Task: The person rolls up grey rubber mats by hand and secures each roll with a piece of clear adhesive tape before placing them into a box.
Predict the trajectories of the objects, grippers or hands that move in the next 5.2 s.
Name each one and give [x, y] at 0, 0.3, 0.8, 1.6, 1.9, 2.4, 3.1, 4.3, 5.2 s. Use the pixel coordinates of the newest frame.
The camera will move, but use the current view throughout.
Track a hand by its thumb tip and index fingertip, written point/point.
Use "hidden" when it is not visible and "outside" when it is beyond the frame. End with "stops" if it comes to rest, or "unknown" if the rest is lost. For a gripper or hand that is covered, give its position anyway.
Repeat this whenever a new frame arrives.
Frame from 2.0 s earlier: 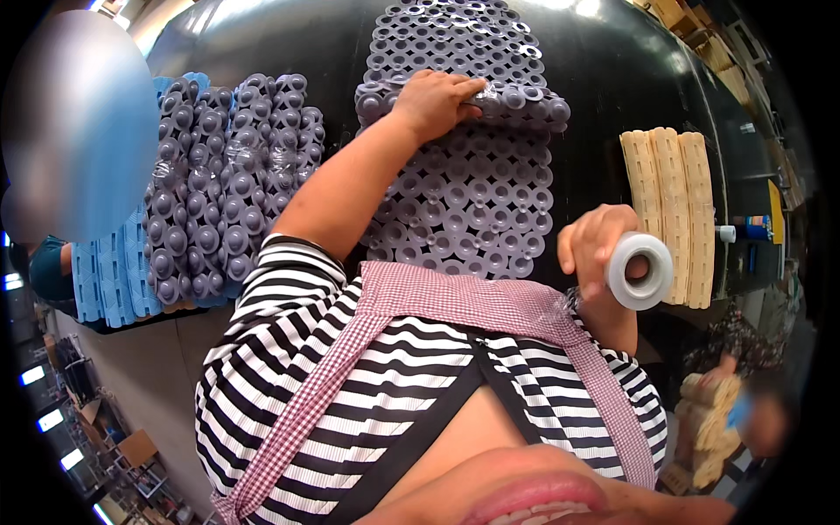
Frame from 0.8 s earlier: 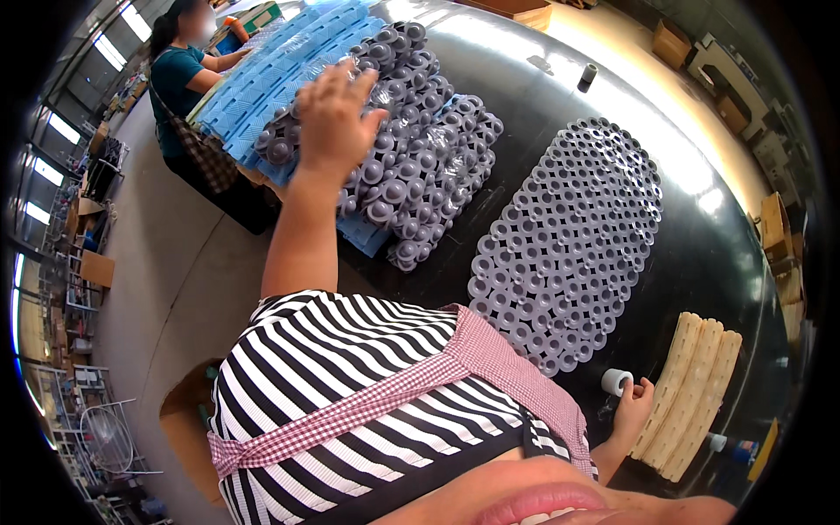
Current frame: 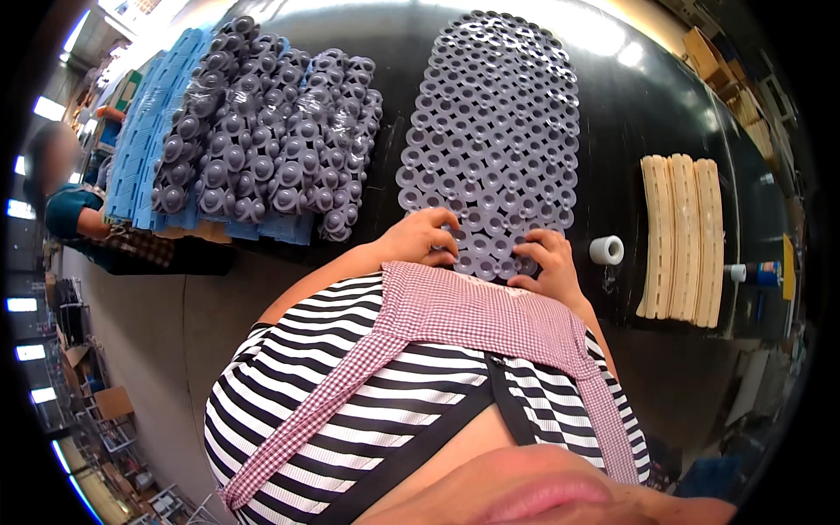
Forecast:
grey rubber suction mat: [490, 138] [495, 140] [492, 169] [493, 169] [491, 167] [489, 147] [485, 118] [478, 128] [496, 153]
left hand: [446, 262]/[453, 253] [458, 222]/[448, 220] [462, 218]/[451, 217] [461, 217]/[464, 208] [468, 266]/[486, 257] [467, 268]/[485, 255] [476, 267]/[489, 258] [464, 224]/[482, 211] [453, 188]/[450, 184]
right hand: [515, 282]/[520, 251] [504, 268]/[510, 249] [475, 236]/[491, 233] [505, 240]/[504, 212] [524, 174]/[517, 158] unknown

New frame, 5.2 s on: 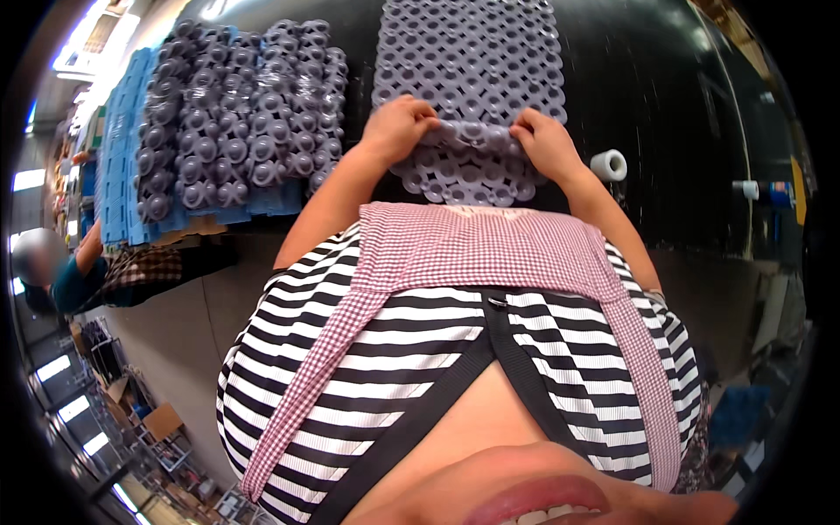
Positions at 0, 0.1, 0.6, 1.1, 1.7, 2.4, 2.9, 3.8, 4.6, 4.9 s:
grey rubber suction mat: [469, 79] [467, 86] [469, 91] [473, 81] [470, 67] [471, 25] outside [478, 49] [464, 97] [477, 98]
left hand: [434, 125]/[431, 121] [433, 122]/[430, 118] [437, 124]/[437, 116] [442, 109]/[437, 105] [456, 93]/[453, 74] [482, 60]/[484, 32] outside [446, 54]/[469, 36] [487, 115]/[495, 90] [494, 90]/[494, 71]
right hand: [513, 128]/[517, 127] [511, 126]/[515, 126] [511, 119]/[522, 122] [502, 125]/[515, 109] [511, 75]/[515, 62] [505, 33]/[507, 12] [489, 21]/outside [527, 80]/[518, 39] [515, 109]/[525, 85] [509, 125]/[515, 77]

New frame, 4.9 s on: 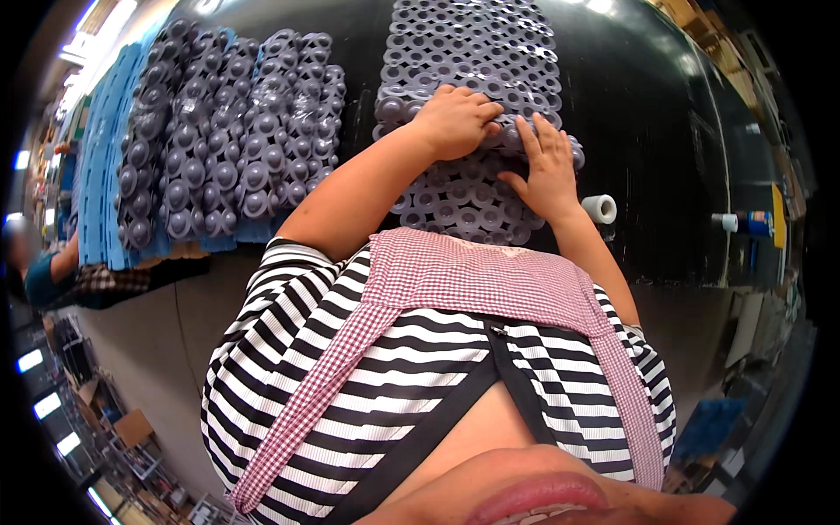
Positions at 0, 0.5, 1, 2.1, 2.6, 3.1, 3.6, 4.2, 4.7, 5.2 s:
grey rubber suction mat: [479, 135] [477, 176] [490, 179] [493, 175] [493, 195] [482, 161] [485, 112] [484, 56] [477, 101] [468, 82]
roll of clear tape: [598, 209] [598, 209] [595, 206] [501, 170] [491, 247] [496, 138] [497, 187] [504, 27] [515, 144] [510, 101]
left hand: [498, 130]/[499, 108] [472, 190]/[489, 153] [467, 199]/[485, 163] [511, 185]/[526, 109] [490, 142]/[487, 120] [455, 152]/[457, 128] [455, 128]/[464, 82] [469, 68]/[479, 44] [489, 109]/[475, 92] [473, 59]/[466, 54]
right hand: [508, 166]/[521, 118] [517, 193]/[512, 157] [607, 204]/[604, 185] [492, 159]/[486, 151] [474, 235]/[532, 149] [488, 131]/[486, 103] [487, 174]/[486, 141] [497, 30]/[491, 28] [503, 130]/[509, 103] [507, 91]/[499, 81]

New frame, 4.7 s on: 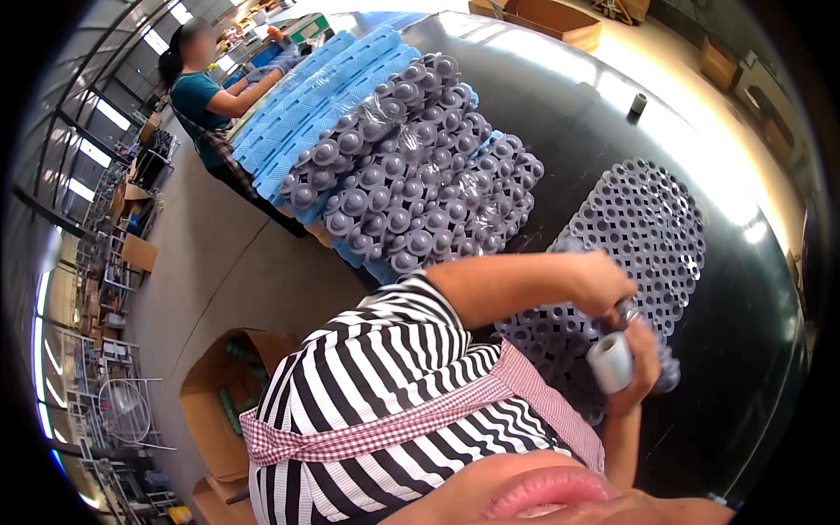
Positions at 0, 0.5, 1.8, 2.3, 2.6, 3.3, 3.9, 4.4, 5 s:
grey rubber suction mat: [610, 315] [616, 289] [621, 290] [640, 264] [635, 267] [641, 257] [338, 83] [335, 106] [335, 106]
roll of clear tape: [610, 362] [631, 323] [655, 290] [632, 301] [640, 290] [640, 412] [625, 457] stops
left hand: [613, 320]/[614, 297] [630, 270]/[628, 263] [619, 281]/[629, 263] [638, 266]/[667, 250] [633, 269]/[651, 263] [647, 270]/[657, 254] [393, 47]/[365, 10] [411, 183]/[422, 140] [511, 495]/[530, 502]
right hand: [611, 346]/[630, 329] [636, 312]/[636, 299] [652, 282]/[646, 273] [632, 292]/[637, 280] [638, 284]/[639, 276] [633, 411]/[634, 391] [630, 456]/[629, 457] [636, 450]/[633, 453] [632, 455]/[647, 452]

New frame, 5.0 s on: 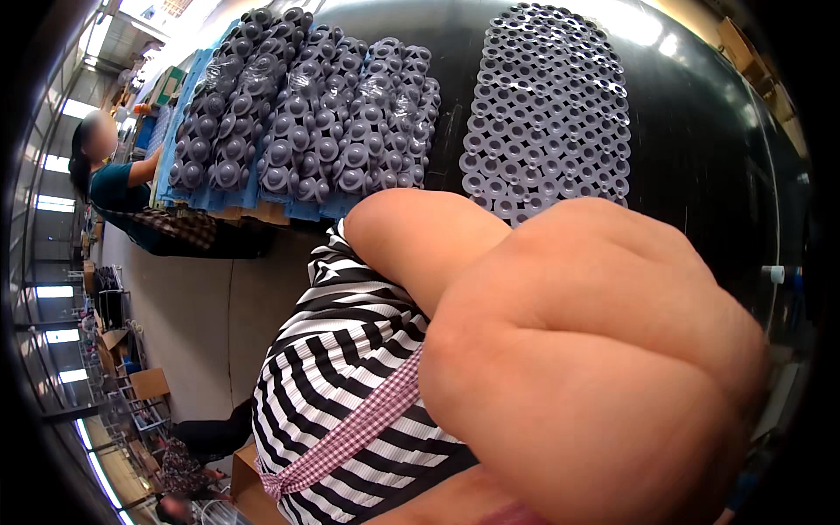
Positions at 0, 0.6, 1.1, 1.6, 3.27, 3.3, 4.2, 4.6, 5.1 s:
grey rubber suction mat: [549, 112] [552, 159] [548, 167] [548, 162] [551, 151] [551, 150] [549, 134] [553, 120] [554, 94]
left hand: [584, 281]/[609, 277] [505, 258]/[512, 241] [517, 226]/[511, 222] [522, 229]/[531, 221] [536, 189]/[536, 175] [533, 194]/[537, 178] [539, 170]/[550, 144] [551, 136]/[546, 116] [563, 122]/[570, 99]
right hand: [667, 255]/[679, 247] [566, 274]/[566, 255] [556, 250]/[561, 244] [560, 222]/[563, 216] [570, 213]/[567, 194] [570, 211]/[567, 192] [586, 169]/[581, 155] [591, 142]/[595, 126] [584, 107]/[590, 88]

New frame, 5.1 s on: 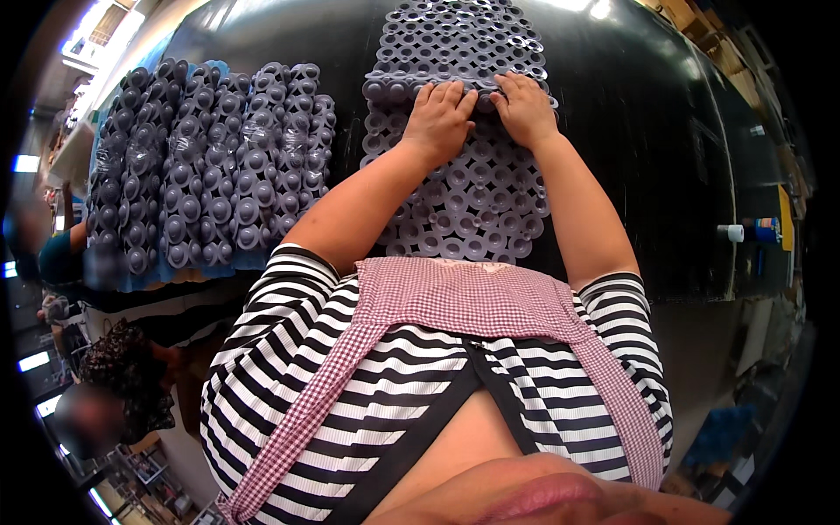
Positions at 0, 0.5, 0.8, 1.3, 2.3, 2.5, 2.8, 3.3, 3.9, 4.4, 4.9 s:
grey rubber suction mat: [459, 87] [465, 52] [457, 33] [456, 62] [451, 145] [456, 138] [461, 133] [458, 117] [456, 188] [461, 203] [456, 199]
roll of clear tape: [601, 247] [601, 247] [601, 247] [601, 247] [601, 247] [601, 247] [601, 247] [596, 239] [484, 181] [463, 247] [467, 231]
left hand: [470, 119]/[474, 92] [476, 54]/[469, 25] [435, 48]/[450, 17] outside [428, 160]/[446, 135] [446, 168]/[465, 138] [450, 151]/[466, 119] [450, 126]/[468, 103] [449, 207]/[457, 169] [474, 169]/[462, 157] [421, 168]/[421, 137]
right hand: [494, 96]/[499, 74] [487, 75]/[492, 40] [492, 53]/[491, 27] outside [497, 144]/[501, 133] [504, 125]/[505, 114] [613, 191]/[609, 177] [601, 231]/[600, 225] [480, 163]/[470, 161] [454, 224]/[485, 148] [461, 207]/[468, 144]

